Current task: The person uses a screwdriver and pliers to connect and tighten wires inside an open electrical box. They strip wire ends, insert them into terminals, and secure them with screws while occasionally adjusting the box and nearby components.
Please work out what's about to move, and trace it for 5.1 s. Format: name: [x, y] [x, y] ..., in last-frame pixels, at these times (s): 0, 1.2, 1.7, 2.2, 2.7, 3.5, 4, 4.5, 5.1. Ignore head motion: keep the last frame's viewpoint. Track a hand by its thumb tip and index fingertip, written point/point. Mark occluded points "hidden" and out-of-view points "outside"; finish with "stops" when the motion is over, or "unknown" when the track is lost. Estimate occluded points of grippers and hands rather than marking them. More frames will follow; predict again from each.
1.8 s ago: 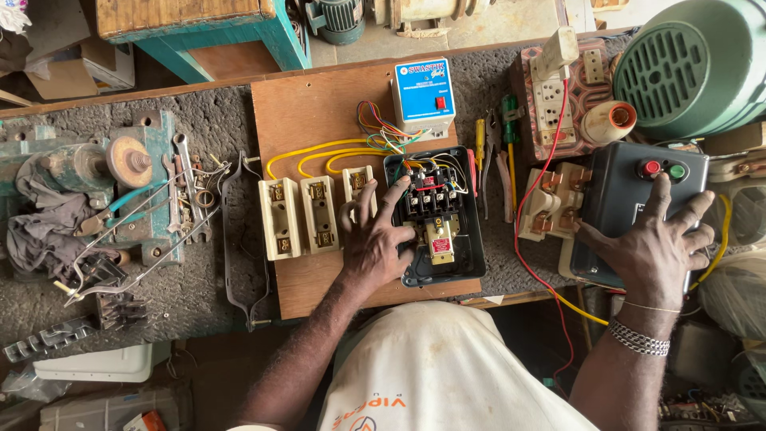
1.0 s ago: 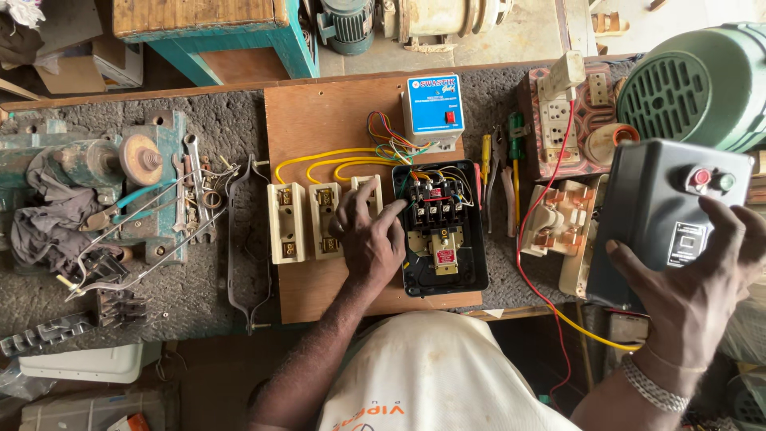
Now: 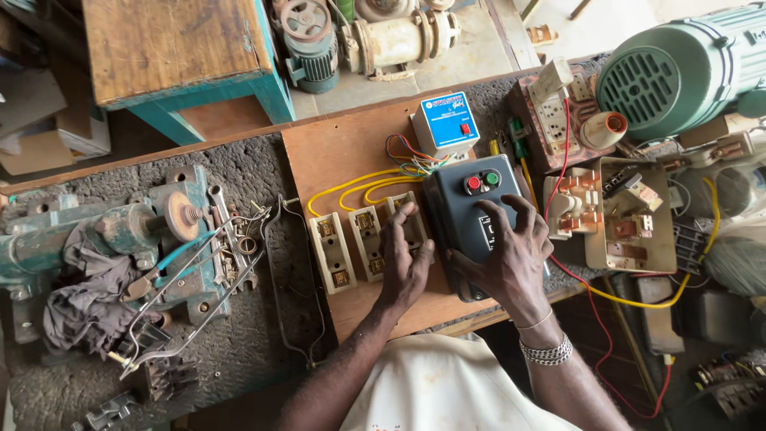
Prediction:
grey starter box cover with red and green buttons: [479, 221] [643, 194] [688, 203] [681, 205] [696, 207] stops
short thin wire piece: hidden hidden hidden hidden hidden hidden [425, 246] [483, 252] [488, 244]
left hand: [429, 242]/[409, 205] [428, 251]/[415, 213] [423, 245]/[420, 224] [406, 232]/[402, 218] [343, 197]/[325, 183] [283, 276]/[278, 273] [426, 254]/[431, 260] [477, 267]/[482, 279] [475, 294]/[475, 310]
right hand: [451, 259]/[481, 203] [588, 223]/[648, 189] [643, 225]/[695, 193] [623, 227]/[688, 188] [611, 218]/[655, 194] [523, 207]/[520, 193] [444, 246]/[426, 241] [509, 223]/[501, 224] [659, 123]/[647, 125]

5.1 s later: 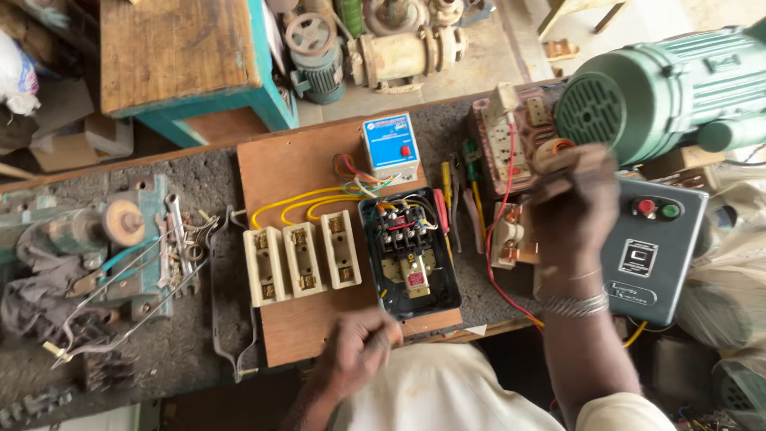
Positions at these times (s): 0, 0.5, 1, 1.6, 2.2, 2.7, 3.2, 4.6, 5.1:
metal pliers: [464, 199] [464, 199] [464, 199] [464, 199] [464, 199] [465, 201] [512, 225] [507, 216] [483, 241]
short thin wire piece: [418, 269] [426, 263] [407, 285] [406, 256] [393, 277] [397, 272] [412, 241] [406, 178] [433, 180]
left hand: [402, 320]/[402, 335] [426, 272]/[422, 302] [391, 306]/[383, 331] [388, 282]/[399, 280] [376, 285]/[391, 273] [387, 280]/[392, 273] [407, 248]/[406, 244] [375, 152]/[382, 149] [385, 165]/[387, 159]
right hand: [593, 155]/[582, 156] [455, 230]/[451, 229] [433, 267]/[434, 261] [432, 232]/[432, 222] [457, 220]/[460, 216] [465, 178]/[459, 194] [496, 271]/[473, 218] [488, 275]/[468, 232] [456, 302]/[430, 253]

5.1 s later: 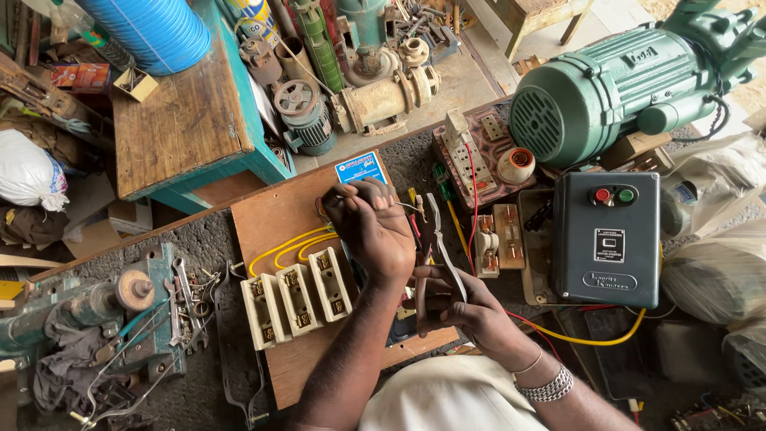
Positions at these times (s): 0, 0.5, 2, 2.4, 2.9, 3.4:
metal pliers: [437, 249] [435, 246] [451, 224] [446, 234] [448, 228] [447, 257]
short thin wire piece: [397, 204] [407, 205] [356, 197] [399, 196] [413, 215] hidden
left hand: [351, 197]/[353, 191] [374, 207]/[374, 202] [360, 199]/[356, 193] [381, 207]/[376, 205] [413, 221]/[407, 217] [419, 259]/[442, 220]
right hand: [449, 317]/[419, 273] [444, 314]/[422, 275] [461, 272]/[444, 241] [457, 294]/[439, 252] [460, 284]/[444, 267] [479, 292]/[455, 274]

